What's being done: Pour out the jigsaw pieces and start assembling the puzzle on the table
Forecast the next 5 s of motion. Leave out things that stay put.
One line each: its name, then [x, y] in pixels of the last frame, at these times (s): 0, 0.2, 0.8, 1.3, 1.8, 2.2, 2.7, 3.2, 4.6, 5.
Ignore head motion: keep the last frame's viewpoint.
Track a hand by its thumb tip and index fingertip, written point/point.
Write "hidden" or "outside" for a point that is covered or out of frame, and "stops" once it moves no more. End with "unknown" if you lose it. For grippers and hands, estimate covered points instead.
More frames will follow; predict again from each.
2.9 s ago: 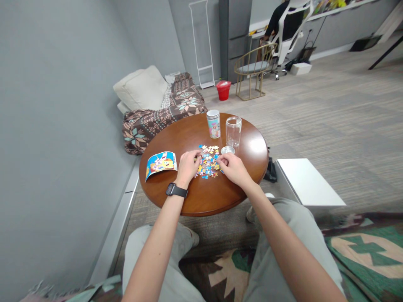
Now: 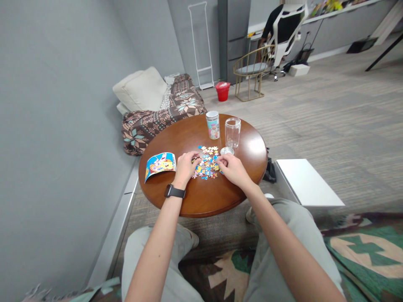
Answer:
right hand: [219, 162]/[217, 165] [219, 162]/[217, 165] [220, 159]/[217, 161] [226, 158]/[222, 158] [225, 158]/[222, 159] [224, 158]/[219, 157] [211, 165]/[205, 160] [207, 157]/[201, 151] [203, 159]/[200, 154] [204, 158]/[201, 152]

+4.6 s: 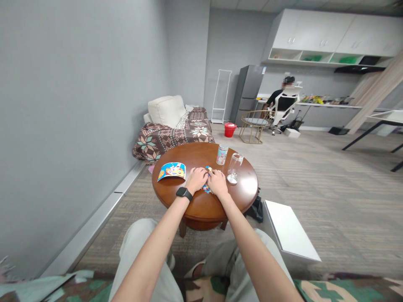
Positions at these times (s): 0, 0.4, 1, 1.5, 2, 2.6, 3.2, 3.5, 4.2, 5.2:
left hand: [206, 174]/[208, 175] [206, 174]/[208, 175] [207, 174]/[209, 175] [206, 174]/[207, 175] [215, 178]/[214, 173] stops
right hand: [210, 176]/[207, 173] [210, 176]/[208, 171] [210, 177]/[207, 174] [213, 173]/[208, 171] [231, 167]/[225, 168] [230, 175]/[225, 175] [215, 174]/[213, 175] [213, 174]/[211, 173] [215, 175]/[212, 176] [218, 178]/[212, 173]

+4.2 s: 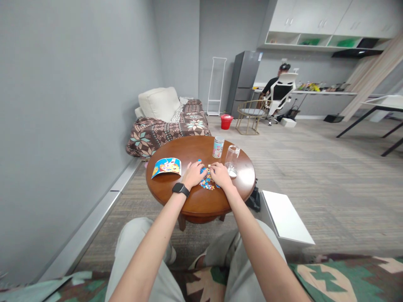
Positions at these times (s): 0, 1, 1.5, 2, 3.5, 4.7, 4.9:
left hand: [206, 170]/[206, 168] [208, 172]/[209, 171] [197, 167]/[199, 167] [196, 171]/[196, 178] [212, 183]/[202, 177] [206, 170]/[203, 174] [205, 171]/[203, 174]
right hand: [211, 168]/[208, 169] [214, 171]/[209, 167] [216, 171]/[210, 165] [219, 170]/[216, 175] [223, 169]/[218, 172] [218, 172]/[213, 169] [217, 172]/[213, 168]

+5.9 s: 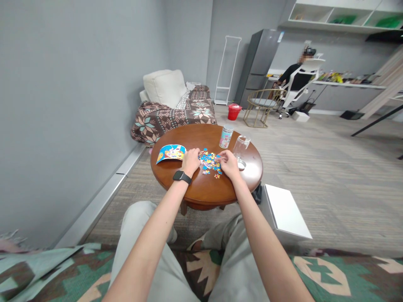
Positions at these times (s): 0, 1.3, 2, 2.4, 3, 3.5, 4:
left hand: [194, 158]/[200, 156] [209, 165]/[210, 162] [209, 162]/[209, 160] [208, 160]/[208, 160] [197, 158]/[203, 153] [199, 157]/[203, 153] [201, 159]/[204, 157]
right hand: [219, 160]/[219, 157] [228, 161]/[222, 162] [222, 163]/[219, 160] [223, 159]/[220, 158] [220, 162]/[216, 158] stops

